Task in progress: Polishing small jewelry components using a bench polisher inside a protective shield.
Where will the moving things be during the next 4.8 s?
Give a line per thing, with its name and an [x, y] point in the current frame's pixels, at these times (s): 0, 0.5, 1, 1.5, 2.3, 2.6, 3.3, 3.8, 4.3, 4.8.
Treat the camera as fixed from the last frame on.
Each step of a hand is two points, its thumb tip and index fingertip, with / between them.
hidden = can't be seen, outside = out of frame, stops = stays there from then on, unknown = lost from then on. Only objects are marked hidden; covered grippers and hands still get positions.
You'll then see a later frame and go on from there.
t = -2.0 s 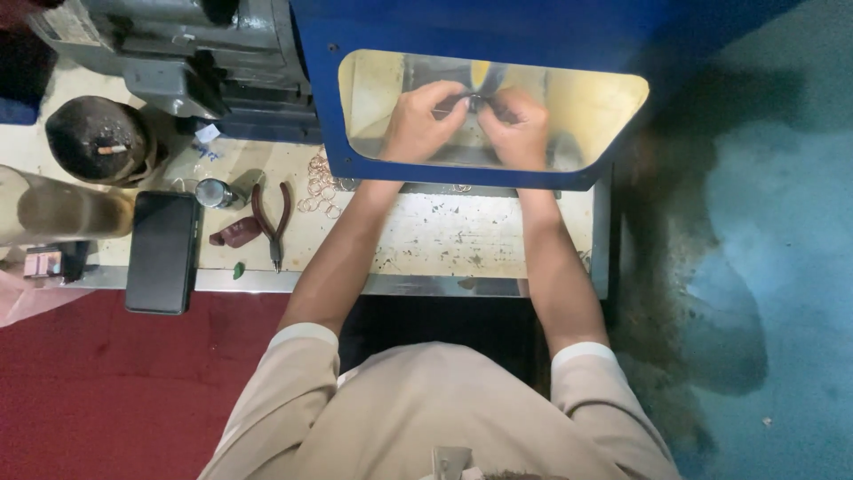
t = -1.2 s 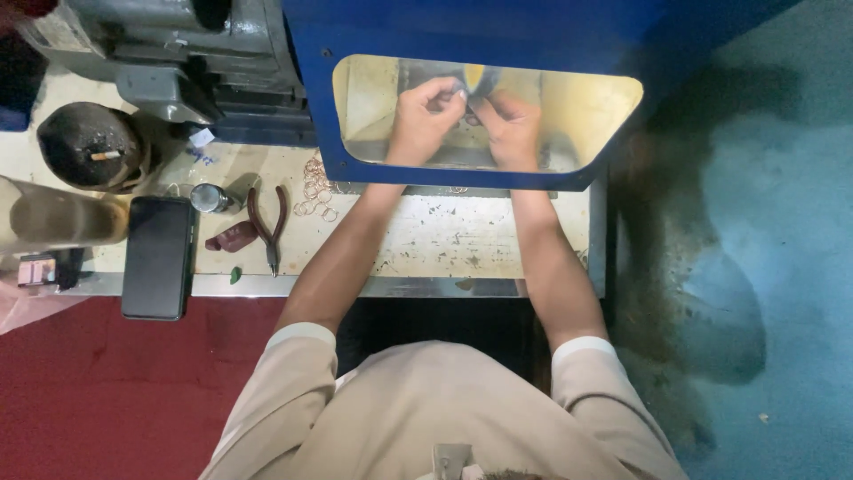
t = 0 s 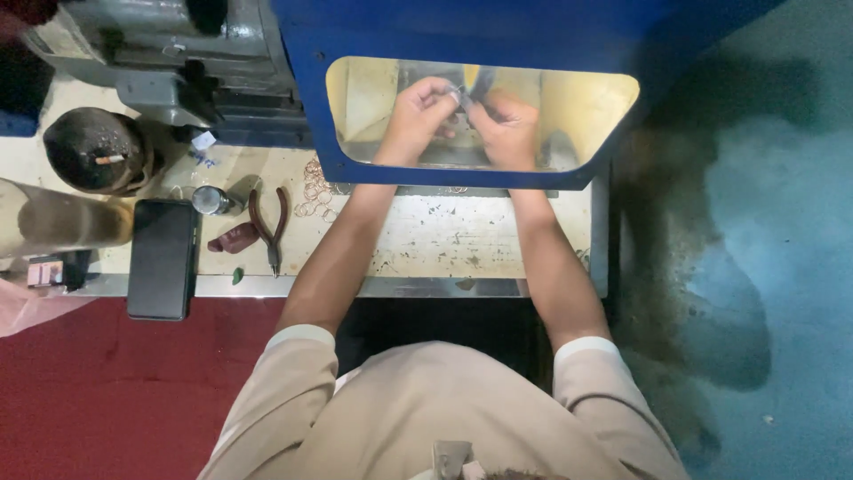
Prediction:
small metal ring: [460, 97] [464, 98] [458, 100] [459, 97] [459, 96] [415, 66] hidden hidden hidden hidden
left hand: [458, 98]/[462, 97] [461, 98]/[466, 92] [454, 96]/[459, 96] [455, 95]/[462, 99] [456, 95]/[463, 97] [419, 64]/[428, 73] [410, 66]/[418, 78] [463, 106]/[470, 100] [459, 97]/[464, 97] [459, 107]/[467, 87]
right hand: [466, 101]/[481, 128] [466, 101]/[466, 109] [460, 110]/[463, 105] [462, 100]/[461, 109] [462, 97]/[463, 95] [441, 129]/[440, 137] [445, 177]/[448, 173] [471, 102]/[477, 96] [473, 96]/[469, 101] [471, 97]/[470, 101]

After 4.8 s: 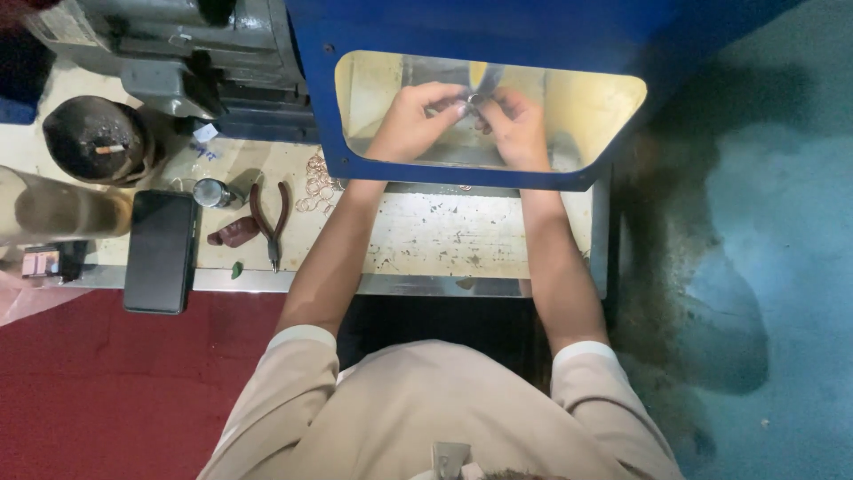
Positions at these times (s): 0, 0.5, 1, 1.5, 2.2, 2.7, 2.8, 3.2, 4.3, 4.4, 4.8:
small metal ring: [472, 101] [471, 104] [468, 100] [472, 93] [471, 92] [472, 106] [473, 105] [471, 97] [417, 67] [419, 65] [429, 69]
left hand: [463, 107]/[472, 87] [468, 112]/[472, 100] [460, 103]/[462, 106] [461, 98]/[466, 97] [462, 96]/[468, 94] [463, 113]/[461, 115] [463, 112]/[460, 113] [463, 99]/[467, 98] [419, 67]/[419, 75] [422, 66]/[418, 79] [430, 76]/[430, 69]
right hand: [476, 97]/[475, 101] [474, 102]/[465, 105] [469, 100]/[467, 104] [474, 96]/[475, 94] [473, 95]/[472, 103] [471, 111]/[467, 113] [471, 110]/[467, 114] [475, 101]/[475, 105] [435, 47]/[443, 58] [431, 52]/[436, 63] [469, 103]/[467, 103]

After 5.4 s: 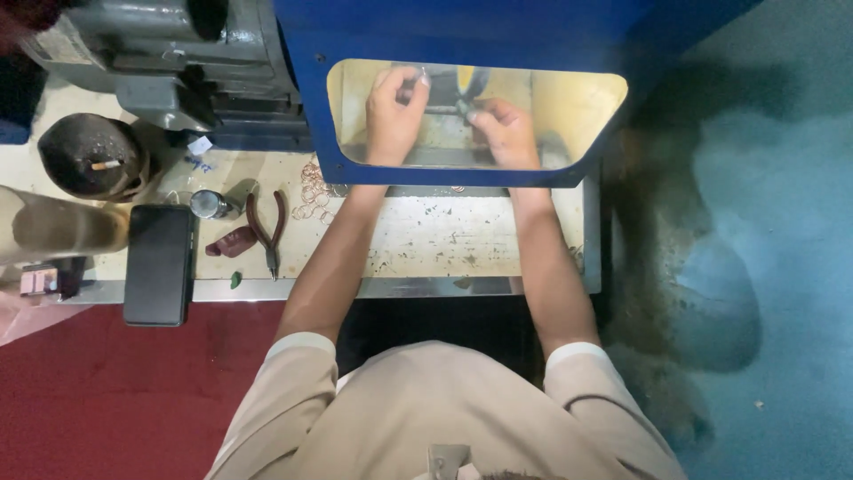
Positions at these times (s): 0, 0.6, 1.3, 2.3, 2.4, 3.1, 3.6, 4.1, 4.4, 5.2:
small metal ring: [422, 75] [447, 96] [455, 91] [456, 102] [459, 104] [457, 95] stops
left hand: [421, 80]/[424, 78] [440, 95]/[448, 94] [449, 92]/[459, 90] [451, 100]/[458, 97] [457, 103]/[464, 97] [457, 98]/[460, 90] [460, 96]/[467, 95] [456, 89]/[455, 83] [459, 96]/[458, 94] [455, 90]/[459, 82]
right hand: [472, 114]/[469, 113] [456, 107]/[454, 102] [460, 95]/[463, 111] [459, 105]/[464, 108] [465, 104]/[471, 114] [467, 97]/[480, 117] [475, 95]/[480, 106] [468, 94]/[473, 98] [464, 100]/[471, 101] [458, 97]/[459, 95]

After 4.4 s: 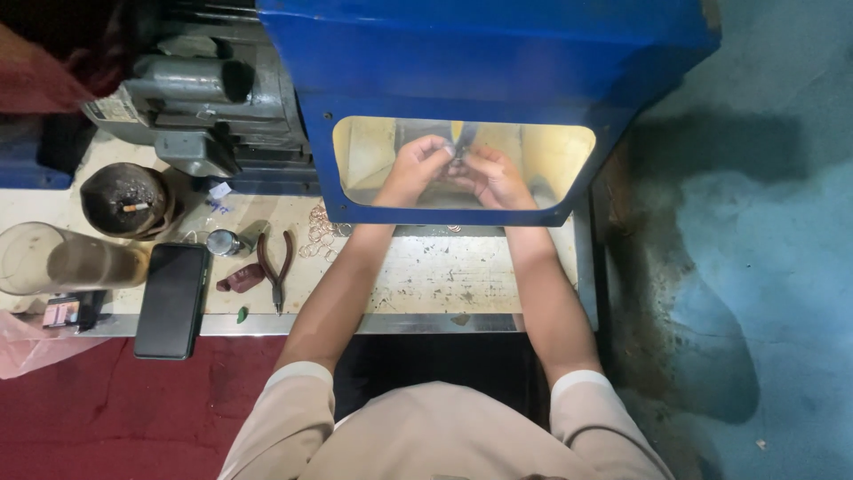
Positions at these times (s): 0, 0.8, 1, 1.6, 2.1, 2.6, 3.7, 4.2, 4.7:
left hand: [455, 150]/[454, 149] [451, 144]/[455, 138] [449, 149]/[452, 142] [454, 145]/[457, 141] [452, 151]/[444, 133] [447, 152]/[454, 143] [448, 141]/[451, 138] [453, 145]/[458, 142] [456, 151]/[459, 146]
right hand: [459, 154]/[465, 154] [454, 150]/[456, 149] [454, 157]/[460, 156] [452, 151]/[460, 156] [453, 151]/[453, 156] [448, 160]/[456, 169] [451, 144]/[453, 154] [464, 149]/[465, 153] [461, 153]/[465, 156]

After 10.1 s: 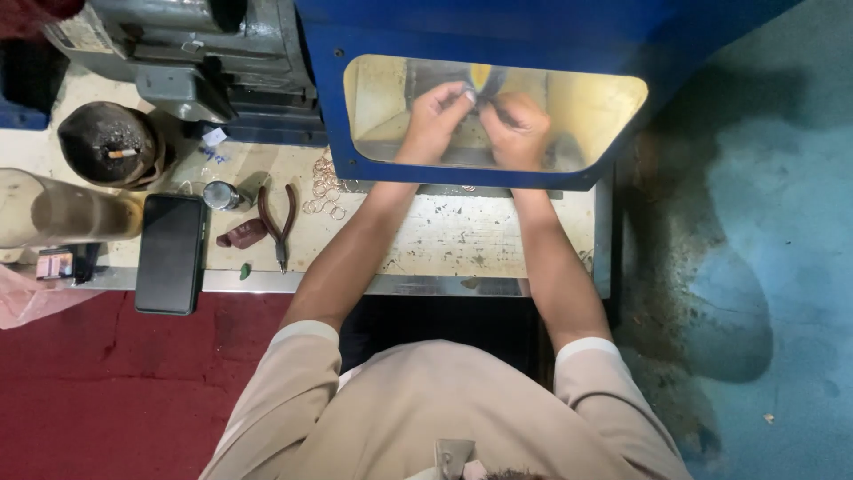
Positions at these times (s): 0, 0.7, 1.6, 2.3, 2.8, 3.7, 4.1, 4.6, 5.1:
left hand: [474, 95]/[479, 90] [466, 97]/[462, 81] [474, 97]/[471, 88] [464, 100]/[460, 86] [471, 98]/[471, 88] [456, 101]/[459, 99] [462, 102]/[463, 95] [463, 99]/[467, 92] [460, 94]/[462, 91]
right hand: [482, 100]/[479, 106] [475, 100]/[475, 105] [475, 100]/[475, 101] [467, 107]/[470, 105] [470, 99]/[466, 106] [464, 110]/[468, 102] [464, 101]/[465, 95] [470, 99]/[467, 108] [466, 97]/[467, 95]

